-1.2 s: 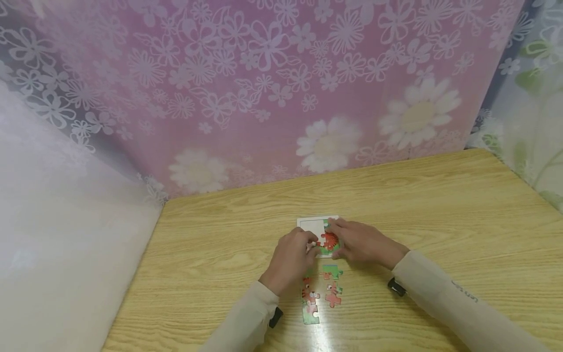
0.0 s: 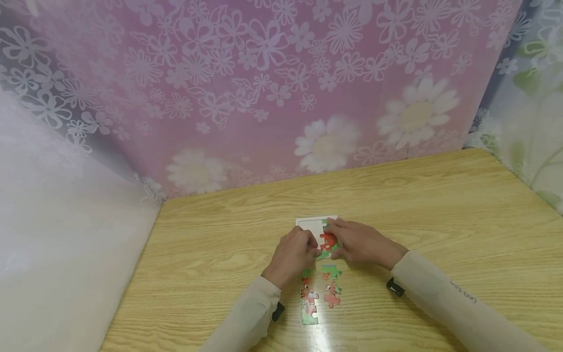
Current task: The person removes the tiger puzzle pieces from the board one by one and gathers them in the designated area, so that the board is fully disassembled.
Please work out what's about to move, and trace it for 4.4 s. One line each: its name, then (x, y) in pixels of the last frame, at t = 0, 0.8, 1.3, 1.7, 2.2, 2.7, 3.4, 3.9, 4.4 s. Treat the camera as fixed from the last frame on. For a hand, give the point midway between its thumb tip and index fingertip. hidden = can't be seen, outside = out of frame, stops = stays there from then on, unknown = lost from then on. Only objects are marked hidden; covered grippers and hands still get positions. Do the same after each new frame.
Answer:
red puzzle piece with green edge: (322, 252) (323, 252) (325, 282) (331, 312) (335, 320) stops
left hand: (323, 252) (325, 251) (328, 278) (333, 307) (339, 316) (339, 315) (333, 285) (326, 241) (330, 231)

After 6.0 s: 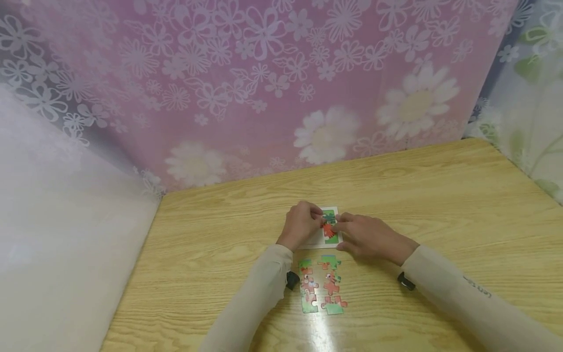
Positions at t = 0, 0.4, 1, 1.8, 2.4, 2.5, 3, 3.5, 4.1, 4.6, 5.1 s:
green and teal corner puzzle piece: (329, 216) (329, 216) (330, 216) (327, 239) (352, 260) stops
left hand: (329, 217) (331, 221) (332, 222) (328, 246) (352, 265) (354, 265) (352, 257) (327, 228) stops

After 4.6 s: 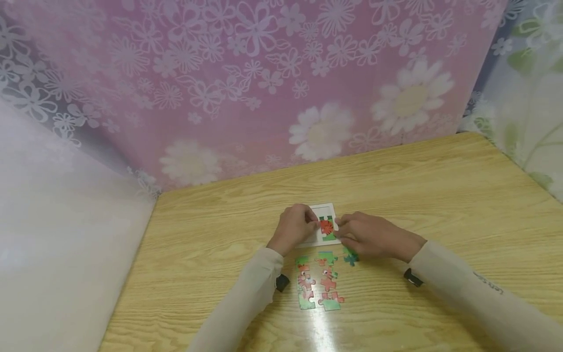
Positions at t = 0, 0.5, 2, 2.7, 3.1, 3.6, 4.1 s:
mostly red puzzle piece: (325, 224) (324, 224) (356, 273) stops
red and green corner puzzle piece: (328, 236) (328, 236) (328, 236) (330, 234) (329, 233) (331, 236) (351, 284)
left hand: (324, 224) (322, 223) (354, 272) (333, 234) (332, 234) (331, 234) (350, 278)

